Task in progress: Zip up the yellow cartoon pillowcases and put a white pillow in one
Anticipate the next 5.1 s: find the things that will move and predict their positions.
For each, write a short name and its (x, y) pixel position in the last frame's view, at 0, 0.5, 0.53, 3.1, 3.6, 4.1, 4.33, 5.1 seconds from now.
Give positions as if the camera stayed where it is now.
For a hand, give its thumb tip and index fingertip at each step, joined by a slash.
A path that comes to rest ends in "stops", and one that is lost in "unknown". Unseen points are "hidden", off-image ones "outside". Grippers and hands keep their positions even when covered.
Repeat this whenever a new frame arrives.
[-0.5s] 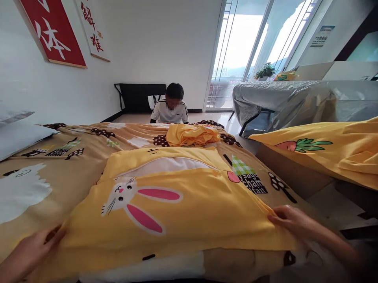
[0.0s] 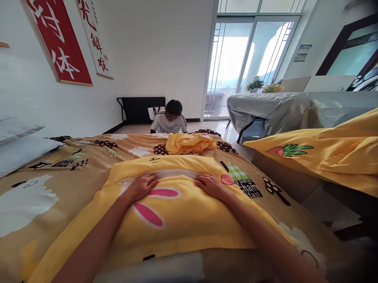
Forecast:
yellow rabbit-print pillowcase: (174, 204) (170, 181) (169, 180) (161, 197) (158, 203) (166, 193) (161, 195) (172, 188)
left hand: (157, 179)/(157, 183) (121, 142)/(111, 148) (119, 138)/(107, 145) unknown
right hand: (196, 179)/(198, 183) (205, 144)/(212, 146) (205, 142)/(212, 144) (211, 171)/(217, 180) (225, 193)/(229, 199) (203, 153)/(203, 153) (190, 163)/(188, 162) (198, 160)/(200, 162)

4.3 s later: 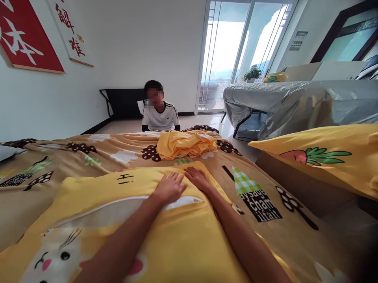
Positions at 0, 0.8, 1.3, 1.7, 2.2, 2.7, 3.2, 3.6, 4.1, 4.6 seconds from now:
yellow rabbit-print pillowcase: (148, 228) (164, 214) (169, 207) (169, 209) (165, 211) (173, 215) (180, 210) (180, 210) (179, 213) (177, 215)
white pillow: (118, 214) (118, 214) (118, 214) (118, 214) (118, 214) (118, 214) (135, 212) (132, 215) (128, 215) (125, 216)
left hand: (187, 179)/(184, 172) (182, 187)/(181, 178) (191, 210)/(192, 202) (187, 209)/(190, 203) (181, 197)/(182, 201) (178, 186)/(183, 188) (189, 201)/(198, 191) (193, 202)/(197, 199) (194, 203)/(199, 195) (192, 198)/(198, 181)
right hand: (185, 172)/(184, 170) (195, 167)/(197, 169) (201, 166)/(200, 170) (196, 167)/(196, 164) (207, 155)/(205, 153) (193, 193)/(188, 192) (201, 181)/(195, 180) (199, 184)/(195, 179) (199, 178)/(193, 173) (206, 177)/(198, 175)

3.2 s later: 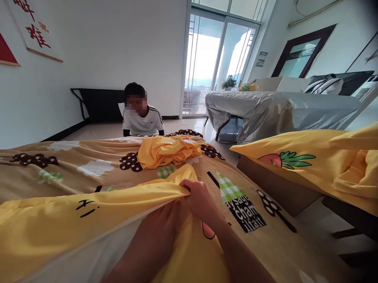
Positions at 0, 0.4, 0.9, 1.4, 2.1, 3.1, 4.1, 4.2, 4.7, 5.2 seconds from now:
yellow rabbit-print pillowcase: (162, 236) (162, 235) (160, 240) (158, 244) (166, 238) (167, 248) stops
white pillow: (97, 255) (94, 259) (87, 261) (80, 266) (80, 260) (84, 266) (89, 262) (88, 263) (85, 264) (84, 265)
left hand: (172, 223)/(183, 208) (177, 223)/(182, 217) (178, 224)/(184, 213) (176, 218)/(183, 196) (193, 200)/(197, 195) (187, 200)/(189, 195) (192, 211)/(196, 203) (194, 212)/(198, 199) (192, 207)/(196, 200) (192, 204)/(196, 195)
right hand: (186, 196)/(179, 196) (184, 199)/(179, 193) (183, 192)/(177, 186) (191, 190)/(183, 187) (192, 187)/(184, 177) (193, 185)/(185, 175) (195, 186)/(193, 187) (194, 187)/(193, 188) (192, 186)/(188, 185) (195, 188)/(187, 185)

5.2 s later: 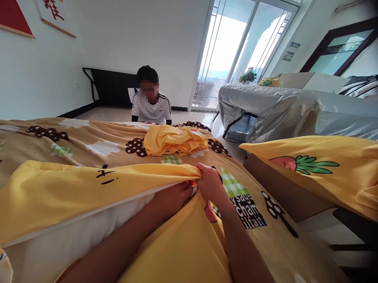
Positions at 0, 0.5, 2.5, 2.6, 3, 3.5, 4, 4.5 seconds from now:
white pillow: (89, 232) (88, 232) hidden (81, 235) (80, 234) (82, 233) (88, 231) (93, 229)
left hand: (195, 194)/(199, 186) (190, 196)/(190, 197) unknown
right hand: (199, 179)/(191, 175) (198, 178)/(188, 171) (191, 180)/(179, 171) (192, 180)/(181, 171) (190, 174)/(191, 177) (190, 176)/(190, 181) (189, 175)/(188, 180) (192, 175)/(192, 180)

